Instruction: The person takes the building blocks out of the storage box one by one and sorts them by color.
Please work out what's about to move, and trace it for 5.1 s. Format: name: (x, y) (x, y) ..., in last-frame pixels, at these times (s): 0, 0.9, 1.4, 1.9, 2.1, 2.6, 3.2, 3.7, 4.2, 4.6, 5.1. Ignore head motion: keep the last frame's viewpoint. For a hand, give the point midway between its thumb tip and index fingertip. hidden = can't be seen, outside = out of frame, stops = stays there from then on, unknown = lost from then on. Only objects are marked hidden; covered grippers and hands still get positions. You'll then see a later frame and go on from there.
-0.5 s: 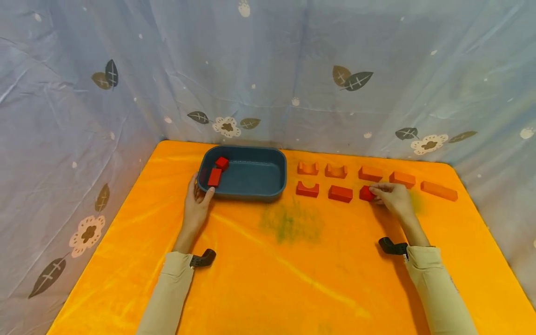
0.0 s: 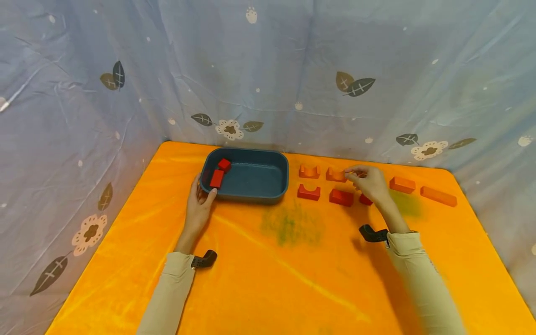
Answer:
small red cube block: (224, 165) (224, 165) (221, 165) (231, 166) (243, 166) (296, 167) (378, 185) (395, 202) stops
right hand: (347, 174) (231, 163) (219, 164) (231, 160) (243, 161) (300, 162) (383, 181) (401, 197) (407, 198) (383, 178) (280, 166)

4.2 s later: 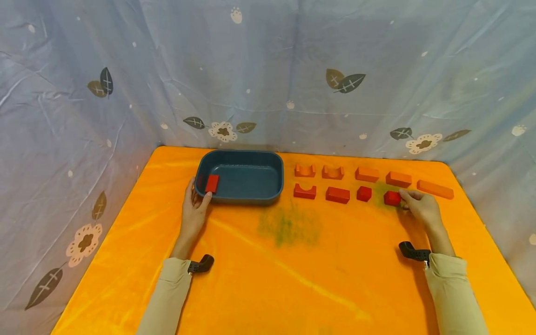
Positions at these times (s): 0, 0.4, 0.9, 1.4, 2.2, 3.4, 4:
red rectangular block: (212, 183) (212, 183) (212, 183) (211, 183) (228, 182) (380, 183) (423, 204)
right hand: (402, 193) (378, 174) (274, 166) (221, 180) (228, 182) (390, 180) (435, 200)

